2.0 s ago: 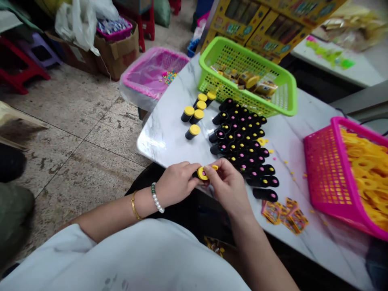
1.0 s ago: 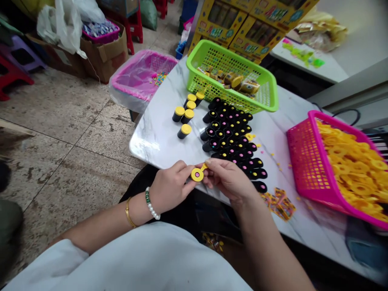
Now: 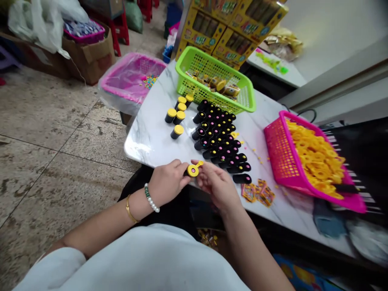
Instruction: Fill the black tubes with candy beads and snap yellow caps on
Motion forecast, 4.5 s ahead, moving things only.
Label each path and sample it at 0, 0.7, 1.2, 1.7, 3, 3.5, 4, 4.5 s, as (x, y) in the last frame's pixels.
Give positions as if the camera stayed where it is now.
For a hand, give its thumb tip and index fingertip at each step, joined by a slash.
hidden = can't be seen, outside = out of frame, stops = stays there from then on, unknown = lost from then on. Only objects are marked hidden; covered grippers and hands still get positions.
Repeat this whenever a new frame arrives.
black tube: (189, 172) (189, 171) (169, 134) stops
yellow flip cap: (193, 171) (193, 168) (171, 129) stops
yellow flip cap: hidden hidden (237, 139) (278, 157) (211, 172) (207, 173) stops
left hand: (190, 176)/(187, 170) (189, 176)/(188, 173) (172, 138)/(167, 125) (214, 166)/(209, 163) (209, 181)/(201, 172) (208, 179)/(200, 174) (208, 170)/(209, 182) (208, 180)/(209, 174)
right hand: (200, 162)/(193, 166) (192, 169)/(191, 163) (247, 141)/(247, 136) (270, 153)/(275, 157) (212, 170)/(205, 159) (205, 170)/(208, 168) (209, 169)/(211, 171) (225, 176)/(215, 174)

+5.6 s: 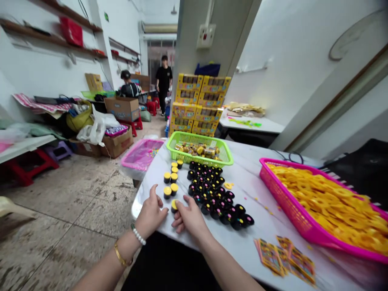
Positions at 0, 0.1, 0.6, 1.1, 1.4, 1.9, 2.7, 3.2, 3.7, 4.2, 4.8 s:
black tube: (167, 195) (167, 195) (167, 181) hidden hidden hidden hidden hidden hidden hidden hidden
yellow flip cap: (167, 191) (167, 191) (167, 178) hidden hidden hidden hidden hidden hidden hidden hidden
black tube: (175, 209) (173, 204) (171, 186) hidden hidden hidden hidden hidden hidden hidden hidden
yellow flip cap: (175, 205) (174, 199) (171, 183) hidden hidden hidden hidden hidden hidden hidden hidden
black tube: hidden hidden hidden hidden hidden hidden (270, 234) (200, 231) (198, 236) stops
yellow flip cap: (229, 185) (229, 185) (229, 185) (229, 185) (235, 187) (245, 192) (289, 245) (224, 242) (201, 233) stops
black tube with yellow cap: (174, 189) (174, 189) (174, 177) hidden hidden hidden hidden hidden hidden hidden hidden
left hand: (164, 208)/(159, 184) (165, 204)/(158, 178) (168, 191)/(171, 174) (170, 176)/(170, 156) (170, 189)/(167, 173) (217, 248)/(219, 250) (219, 253)/(221, 244) (203, 237)/(205, 222) (207, 238)/(201, 233) (208, 241)/(200, 236) (205, 245)/(199, 240)
right hand: (175, 198)/(183, 195) (174, 194)/(184, 191) (170, 175)/(175, 178) (168, 167)/(171, 168) (223, 177)/(216, 169) (243, 194)/(241, 188) (265, 238)/(263, 229) (221, 242)/(217, 226) (199, 230)/(200, 222) (198, 227)/(205, 231) (199, 227)/(205, 231)

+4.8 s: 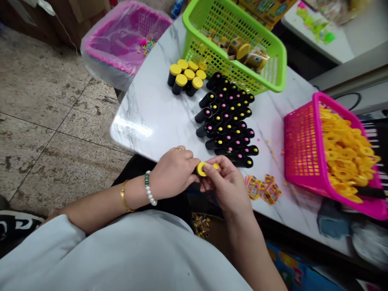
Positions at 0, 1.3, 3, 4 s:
black tube: (198, 170) (194, 166) (183, 94) (183, 94)
yellow flip cap: (203, 169) (201, 166) (186, 88) (186, 88)
left hand: (202, 178)/(196, 172) (199, 174)/(202, 165) (185, 109)/(176, 102) (189, 142)/(183, 134)
right hand: (203, 163)/(207, 167) (202, 167)/(206, 161) (325, 142)/(352, 136) unknown

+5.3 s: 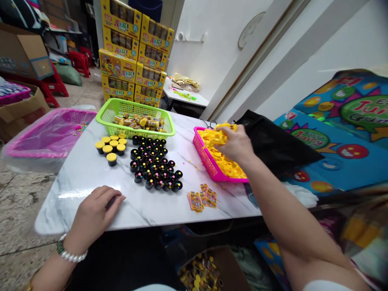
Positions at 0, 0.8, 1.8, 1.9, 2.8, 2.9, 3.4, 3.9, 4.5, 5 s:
black tube: hidden (139, 178) (131, 197) (130, 198) (132, 206) (132, 207) (134, 207) (133, 208) (132, 208) (111, 179)
yellow flip cap: hidden hidden (145, 209) (146, 211) (132, 203) (132, 203) (135, 204) (138, 204) (134, 204) (110, 175)
handful of yellow caps: (225, 130) (188, 165) stops
left hand: (123, 197)/(121, 197) (142, 186)/(135, 180) (132, 202)/(128, 191) (136, 202)/(131, 189) (136, 208)/(133, 203) (133, 209)/(132, 205) (132, 199)/(135, 205) (138, 209)/(140, 198) (134, 204)/(138, 197) (145, 188)/(136, 178)
right hand: (214, 145)/(217, 131) (192, 163)/(190, 148) (141, 225)/(141, 208) (139, 223)/(144, 203) (131, 206)/(124, 200) (131, 206)/(124, 200) (131, 206)/(126, 198) (140, 211)/(139, 201) (137, 205)/(138, 196) (197, 177)/(198, 178)

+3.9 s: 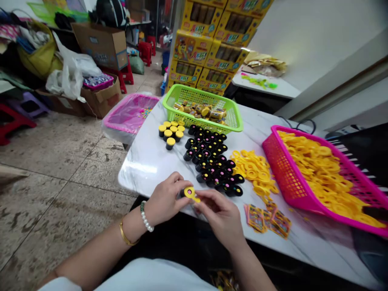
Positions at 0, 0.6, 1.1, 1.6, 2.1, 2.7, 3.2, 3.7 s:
black tube: (184, 193) (184, 194) (168, 160) stops
yellow flip cap: (190, 192) (188, 190) (169, 156) stops
black tube: hidden hidden hidden (206, 177) (199, 183) (183, 194) (182, 194) (187, 195)
yellow flip cap: hidden hidden (260, 188) (228, 207) (219, 210) (188, 192) stops
left hand: (191, 197)/(194, 187) (188, 191)/(193, 186) (199, 180)/(193, 167) (199, 184)/(196, 180) (198, 187)/(200, 180) (191, 198)/(187, 190) (181, 193)/(188, 194) (189, 190)/(195, 194)
right hand: (194, 200)/(193, 190) (194, 193)/(193, 185) (265, 188)/(266, 190) (231, 213)/(229, 217) (214, 211)/(217, 204) (183, 197)/(187, 189) (182, 196)/(187, 191) (190, 192)/(191, 186)

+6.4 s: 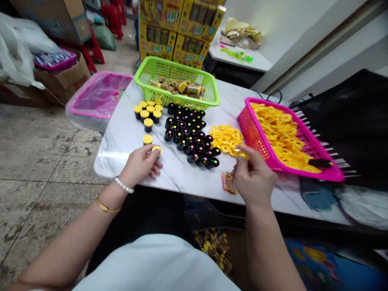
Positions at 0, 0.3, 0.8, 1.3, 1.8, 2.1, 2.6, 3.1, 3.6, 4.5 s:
black tube: (147, 143) (147, 143) (147, 143) (147, 143) (147, 143) (147, 143) (147, 143) (147, 143) (147, 143) (139, 131)
yellow flip cap: (147, 139) (147, 139) (147, 139) (147, 139) (147, 139) (147, 139) (147, 139) (147, 139) (147, 139) (138, 127)
black tube: (212, 163) (213, 162) (188, 178) (180, 177) (176, 177) (174, 178) (180, 176) (178, 178) (174, 176) (147, 146)
yellow flip cap: hidden hidden (197, 169) (199, 181) (186, 178) (182, 177) (184, 176) (184, 177) (177, 174) (147, 142)
left hand: (161, 149)/(161, 150) (161, 150)/(153, 144) (190, 184)/(191, 174) (184, 184)/(182, 172) (183, 182)/(182, 173) (184, 181)/(183, 174) (183, 173)/(181, 178) (184, 183)/(186, 172) (175, 180)/(178, 173) (143, 129)/(134, 126)

